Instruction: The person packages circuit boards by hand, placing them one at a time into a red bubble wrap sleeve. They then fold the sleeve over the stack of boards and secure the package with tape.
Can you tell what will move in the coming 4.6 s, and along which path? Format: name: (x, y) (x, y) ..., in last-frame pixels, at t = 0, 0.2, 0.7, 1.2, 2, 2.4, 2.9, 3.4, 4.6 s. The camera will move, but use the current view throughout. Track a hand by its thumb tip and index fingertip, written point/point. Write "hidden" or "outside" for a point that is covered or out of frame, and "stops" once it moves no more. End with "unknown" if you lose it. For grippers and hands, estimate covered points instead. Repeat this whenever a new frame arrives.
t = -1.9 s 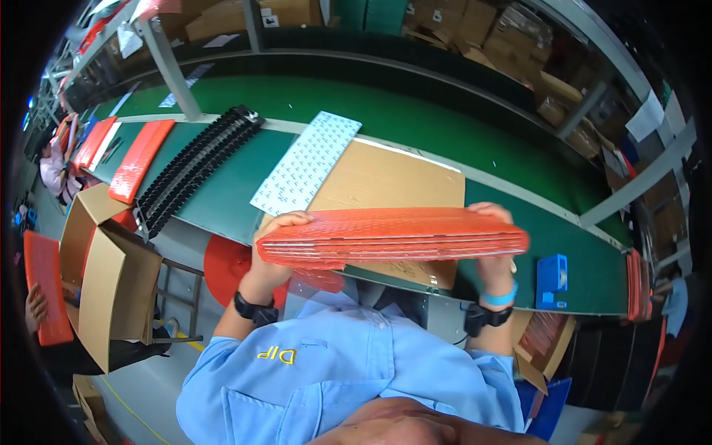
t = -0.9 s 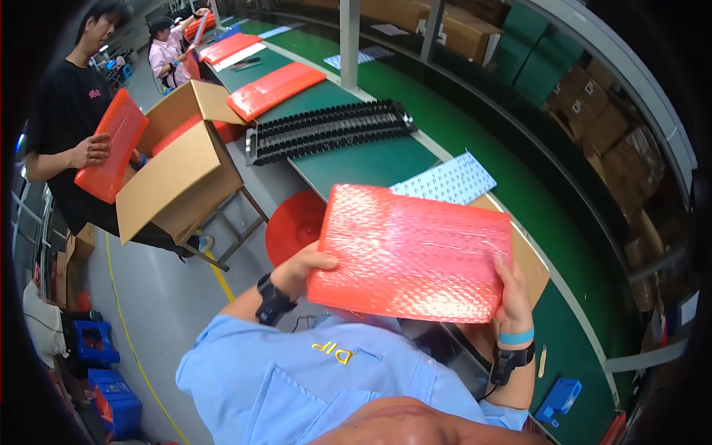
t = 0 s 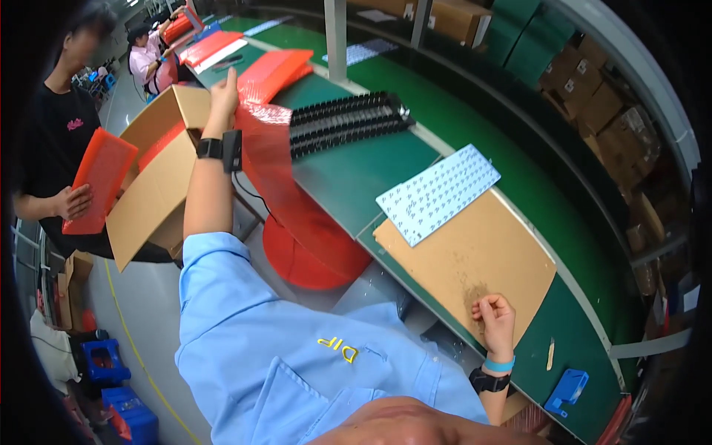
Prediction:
long red bubble wrap strip: (273, 167) (299, 194) (520, 357) (493, 372) (458, 333) (481, 359) (414, 321) (467, 278) (475, 258)
white keyboard circuit board: (362, 51) (362, 51) (362, 51) (362, 51) (362, 51) (362, 51) (362, 51) (362, 51) (468, 107)
left hand: (233, 69)/(237, 79) (248, 76)/(279, 69) (361, 365)/(433, 263) (375, 280)/(360, 255) (276, 231)/(283, 234) (361, 311)/(360, 313) (340, 289)/(350, 281) (257, 221)/(238, 209) (444, 121)/(424, 84)
right hand: (483, 300)/(480, 301) (447, 315)/(447, 300) (597, 327)/(580, 311) unknown

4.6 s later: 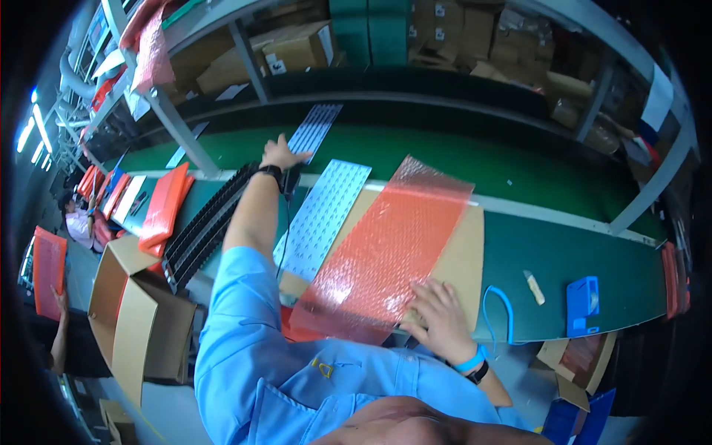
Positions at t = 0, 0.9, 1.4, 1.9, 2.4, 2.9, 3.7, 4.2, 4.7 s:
long red bubble wrap strip: (384, 254) (385, 249) (359, 240) (482, 266) (489, 268) (443, 324) (413, 286) (397, 274) (400, 278)
white keyboard circuit board: (314, 131) (477, 260) (442, 257) (432, 258) (431, 260) (427, 256) (545, 165) (547, 147) (514, 151)
left hand: (308, 155)/(279, 136) (405, 240)/(396, 208) (397, 172)/(390, 171) (394, 199)/(424, 197) (400, 212)/(433, 208) (406, 240)/(429, 196) (329, 319)/(336, 319) (307, 327)/(318, 319) (294, 355)/(291, 331)
right hand: (403, 329)/(413, 306) (433, 286)/(432, 269) (413, 311)/(408, 303) (391, 318)/(385, 302) (387, 317)/(382, 298) (537, 289)/(549, 262) (623, 125)/(607, 112) (601, 118)/(591, 107) (536, 124)/(541, 125)

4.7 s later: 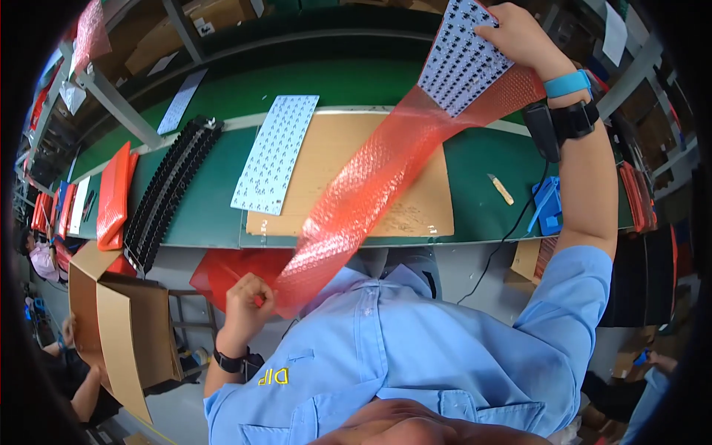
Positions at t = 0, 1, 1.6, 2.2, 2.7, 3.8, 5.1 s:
long red bubble wrap strip: (373, 184) (367, 176) (389, 191) (372, 188) (376, 182) (384, 128) (400, 223)
white keyboard circuit board: (467, 56) (456, 73) (405, 144) (374, 167) (375, 161) (390, 125) hidden
white keyboard circuit board: (181, 101) (181, 101) (181, 101) (181, 101) (181, 101) (453, 140) (358, 168)
left hand: (278, 303)/(269, 277) (246, 309)/(241, 298) (337, 224)/(327, 224) (329, 266)/(322, 267) (243, 118)/(232, 118) (374, 255)/(346, 183) (342, 229)/(331, 216)
right hand: (487, 31)/(491, 34) (473, 43)/(475, 40) (375, 187)/(384, 166) (357, 241)/(356, 223) (372, 248)/(359, 229) (385, 231)/(374, 200) (406, 124)/(416, 100)

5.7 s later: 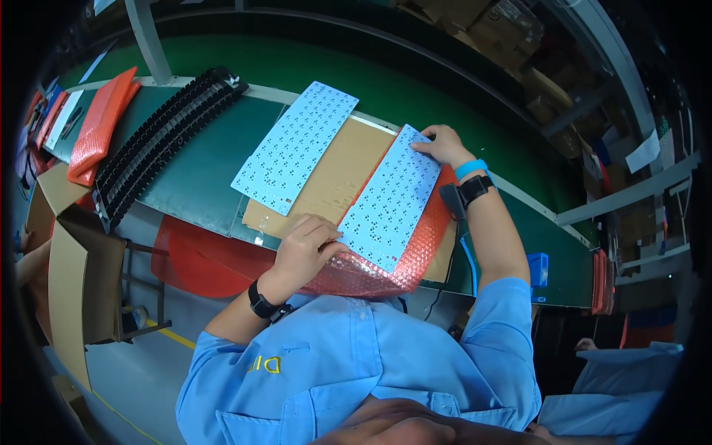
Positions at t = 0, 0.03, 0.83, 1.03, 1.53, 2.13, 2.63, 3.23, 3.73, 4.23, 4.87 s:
long red bubble wrap strip: (400, 258) (400, 260) (368, 240) (372, 236) (380, 230) (378, 227) (378, 229) (374, 223) (386, 236) (386, 238) (401, 251)
white keyboard circuit board: (392, 198) (392, 199) (542, 161) (547, 144) (390, 198) (383, 197) (386, 195) (386, 193) hidden hidden hidden
white keyboard circuit board: (295, 146) (295, 146) (295, 146) (295, 146) (295, 146) (295, 146) (295, 146) (295, 146) (362, 156) (426, 143) (392, 194)
left hand: (344, 249)/(336, 235) (343, 249)/(336, 235) (289, 278)/(287, 262) (264, 273)/(260, 266) (317, 282)/(314, 277) (317, 287)/(312, 282) (316, 292)/(312, 285) (280, 210)/(255, 181) (326, 230)/(292, 170) (344, 253)/(320, 188) (337, 248)/(326, 216)
right hand: (411, 147)/(420, 137) (412, 147)/(421, 137) (630, 146)/(622, 113) (612, 142)/(609, 115) (352, 248)/(357, 222) (352, 256)/(343, 220) (351, 252)/(345, 215) (347, 254)/(350, 216) (408, 161)/(392, 150) (461, 149)/(451, 141) (425, 216)/(406, 192)

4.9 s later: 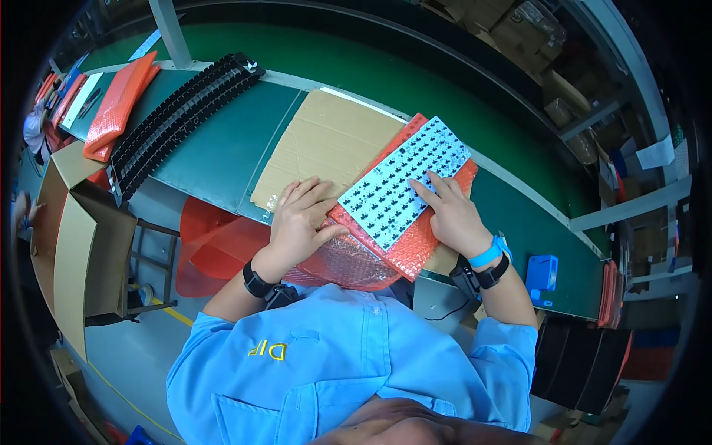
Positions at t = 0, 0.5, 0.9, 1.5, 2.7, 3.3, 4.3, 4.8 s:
long red bubble wrap strip: (409, 239) (415, 238) (423, 235) (423, 237) (401, 194) (388, 192) (366, 218) (370, 205)
white keyboard circuit board: (404, 182) (397, 185) (394, 187) (402, 186) (566, 131) (573, 153) (431, 126) (391, 169)
left hand: (345, 232)/(336, 199) (347, 232)/(338, 198) (346, 232)/(339, 199) (347, 233)/(339, 200) (339, 256)/(334, 244) (271, 229)/(261, 213) (317, 238)/(319, 231) (317, 252)/(318, 247)
right hand: (436, 207)/(418, 181) (434, 140)/(445, 129) (429, 141)/(439, 124) (435, 133)/(442, 128) (646, 131)/(642, 102) (659, 160)/(655, 125) (451, 138)/(460, 121) (344, 224)/(357, 191)

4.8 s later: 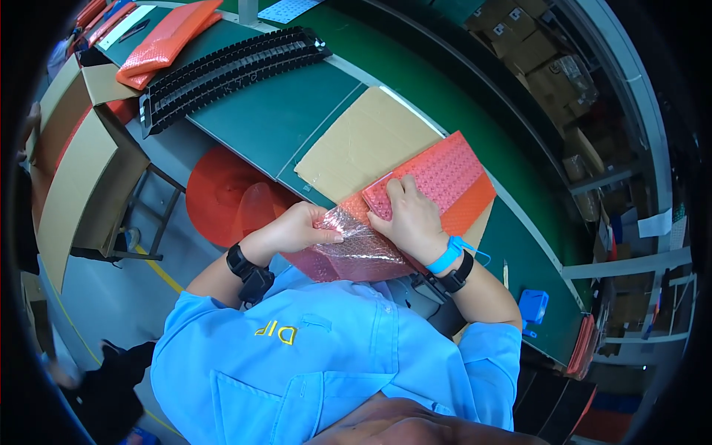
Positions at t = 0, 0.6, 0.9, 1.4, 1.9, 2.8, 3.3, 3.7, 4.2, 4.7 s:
long red bubble wrap strip: (400, 206) (400, 205) (410, 200) (432, 192) (415, 210) (402, 194) (421, 205) (420, 203) (422, 200) (426, 238)
white keyboard circuit board: (428, 178) (426, 177) (427, 177) (441, 172) (436, 198) (412, 176) (428, 184) (438, 187) (433, 186) hidden
white keyboard circuit board: (289, 8) (289, 8) (289, 8) (289, 8) (289, 8) (289, 8) (289, 8) (289, 8) (437, 62) (574, 239)
left hand: (341, 238)/(341, 233) (352, 208)/(334, 194) (348, 205)/(335, 199) (369, 192)/(374, 190) (349, 219)/(359, 204) (345, 178)/(332, 187) (353, 197)/(328, 192) (351, 108)/(336, 93) (393, 70)/(368, 40) (374, 220)/(393, 159)
right hand: (374, 217)/(394, 190) (365, 214)/(377, 177) (366, 210)/(376, 177) (362, 201)/(383, 167) (453, 202)/(470, 184) (461, 186)/(473, 170) (381, 258)/(373, 230) (378, 264)/(372, 233) (371, 264)/(366, 229) (510, 177)/(504, 169)

